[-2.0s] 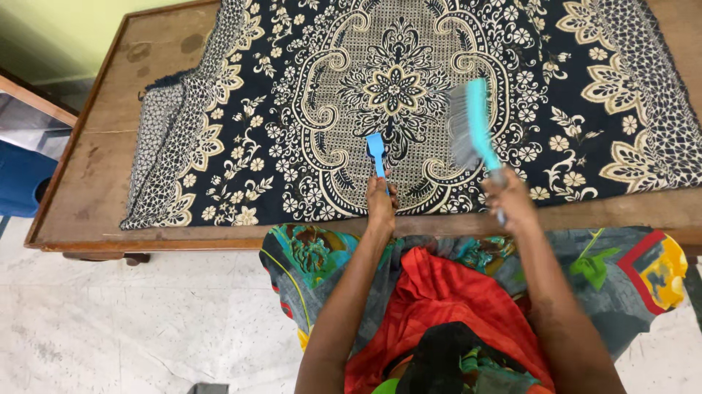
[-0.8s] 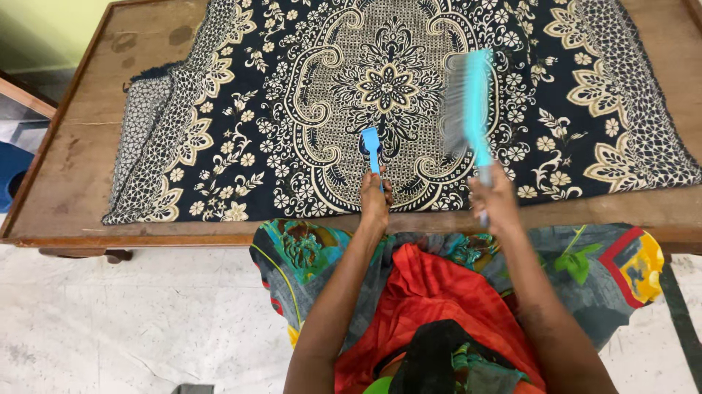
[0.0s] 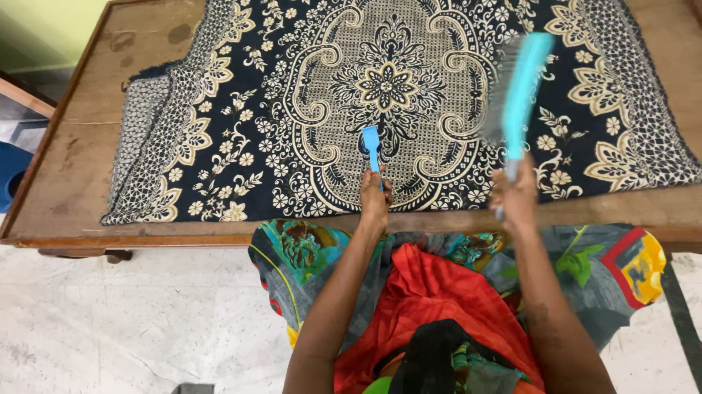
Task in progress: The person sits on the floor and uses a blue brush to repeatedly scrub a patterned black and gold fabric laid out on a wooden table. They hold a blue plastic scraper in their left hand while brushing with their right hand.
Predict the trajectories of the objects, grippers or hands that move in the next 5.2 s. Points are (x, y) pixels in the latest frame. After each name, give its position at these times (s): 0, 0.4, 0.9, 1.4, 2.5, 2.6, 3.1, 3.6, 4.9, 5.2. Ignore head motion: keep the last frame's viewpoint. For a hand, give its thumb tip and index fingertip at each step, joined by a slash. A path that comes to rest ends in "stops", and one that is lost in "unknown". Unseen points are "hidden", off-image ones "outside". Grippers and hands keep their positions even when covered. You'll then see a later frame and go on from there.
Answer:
turquoise hand brush with grey bristles: (514, 117) (433, 149) (462, 128) (512, 134) (552, 124) (501, 120) (480, 138) (435, 136) (488, 132) (523, 119)
right hand: (494, 175)/(514, 151) (446, 195)/(446, 184) (456, 185)/(466, 164) (499, 173)/(507, 163) (510, 171)/(539, 151) (475, 179)/(503, 149) (484, 178)/(487, 167) (446, 192)/(453, 164) (488, 171)/(488, 169) (496, 170)/(508, 157)

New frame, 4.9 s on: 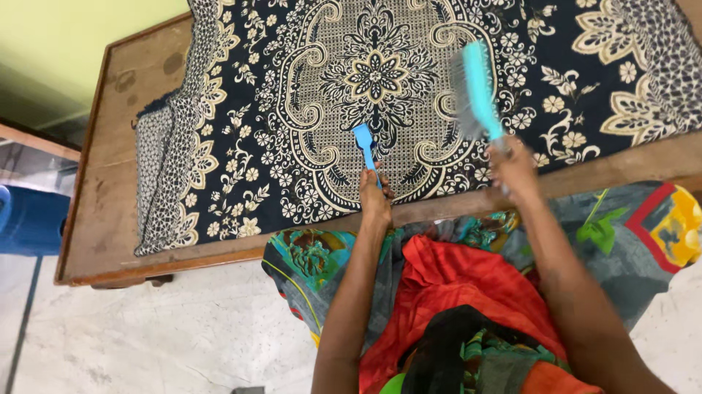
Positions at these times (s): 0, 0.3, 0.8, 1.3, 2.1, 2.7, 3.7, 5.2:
turquoise hand brush with grey bristles: (483, 107) (516, 88) (485, 108) (404, 153) (420, 134) (573, 93) (452, 107) (547, 102)
right hand: (489, 148)/(489, 146) (496, 146)/(507, 130) (496, 158)/(494, 144) (428, 201)/(427, 174) (443, 189)/(443, 159) (534, 140)/(557, 117) (459, 172)/(470, 141) (518, 142)/(539, 115)

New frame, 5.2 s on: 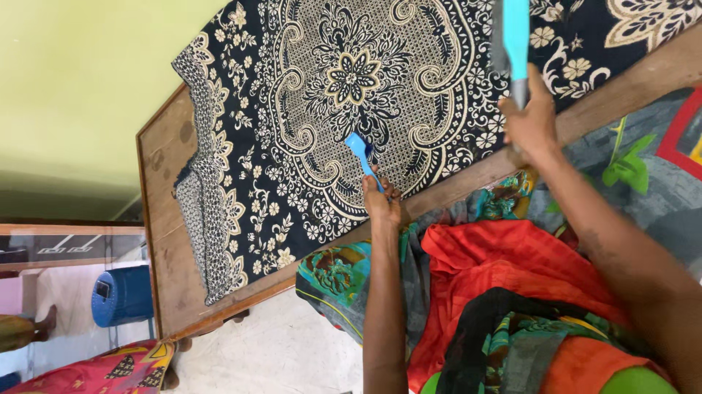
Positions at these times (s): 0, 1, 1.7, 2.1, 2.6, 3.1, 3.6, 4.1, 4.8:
turquoise hand brush with grey bristles: (516, 49) (483, 57) (518, 39) (384, 148) (513, 44) (396, 134) (492, 55) (435, 92) (389, 149)
right hand: (499, 102)/(513, 65) (480, 122)/(499, 78) (502, 98)/(515, 69) (423, 193)/(415, 160) (500, 99)/(509, 75) (427, 180)/(423, 148) (483, 117)/(500, 76) (457, 138)/(455, 121) (428, 192)/(425, 163)

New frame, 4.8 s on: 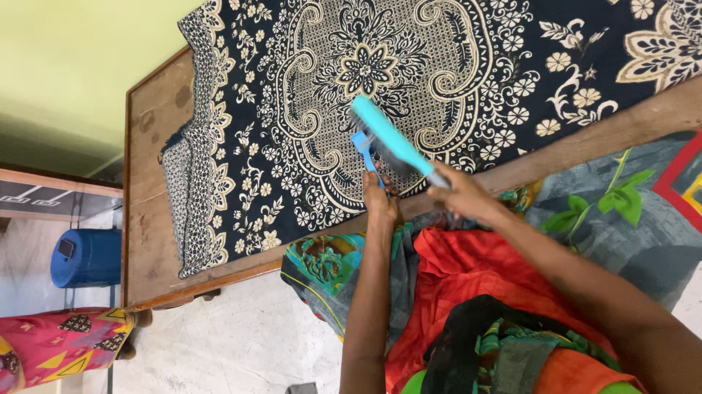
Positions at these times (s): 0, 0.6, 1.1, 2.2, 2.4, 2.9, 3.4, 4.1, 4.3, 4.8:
turquoise hand brush with grey bristles: (399, 146) (465, 85) (495, 74) (555, 58) (424, 104) (553, 55) (395, 144) (432, 102) (399, 140) (517, 69)
right hand: (431, 193)/(432, 165) (471, 148)/(485, 109) (499, 121)/(506, 105) (517, 118)/(544, 78) (450, 172)/(450, 134) (529, 108)/(548, 78) (430, 193)/(426, 157) (453, 161)/(460, 126) (433, 190)/(430, 155) (501, 129)/(520, 94)

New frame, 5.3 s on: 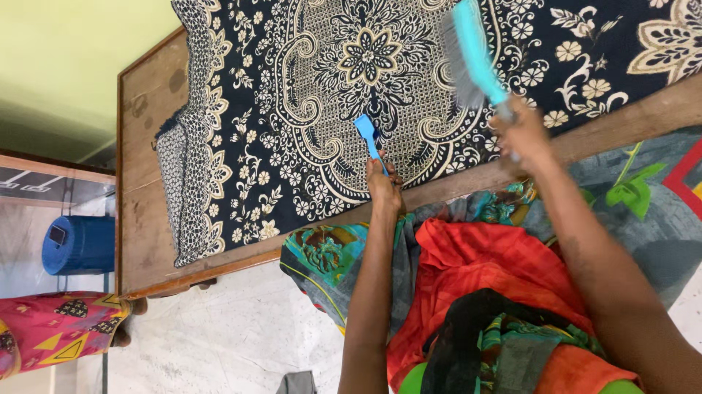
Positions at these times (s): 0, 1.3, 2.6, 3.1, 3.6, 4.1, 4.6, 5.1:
turquoise hand brush with grey bristles: (479, 69) (475, 74) (465, 85) (470, 78) (508, 59) (403, 124) (593, 41) (402, 138)
right hand: (494, 122)/(498, 100) (484, 133)/(494, 97) (483, 134)/(488, 105) (478, 138)/(496, 100) (506, 111)/(515, 91) (436, 175)/(434, 157) (557, 92)/(575, 78) (437, 179)/(428, 172)

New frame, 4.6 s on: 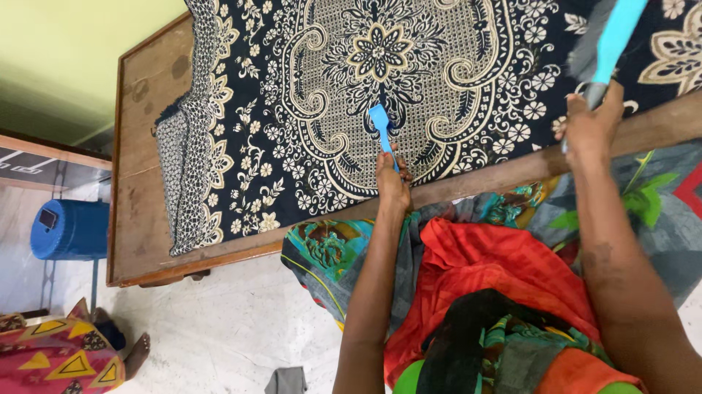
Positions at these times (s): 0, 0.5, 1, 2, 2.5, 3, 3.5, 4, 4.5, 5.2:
turquoise hand brush with grey bristles: (611, 46) (414, 134) (603, 61) (550, 69) (443, 114) (506, 77) (468, 98) (443, 102) (514, 81) (432, 124)
right hand: (571, 96)/(590, 83) (446, 177)/(437, 170) (547, 110)/(569, 97) (519, 121)/(536, 107) (459, 166)/(458, 154) (494, 138)/(503, 122) (481, 144)/(479, 139) (450, 168)/(451, 153) (520, 121)/(514, 115) (452, 173)/(447, 162)

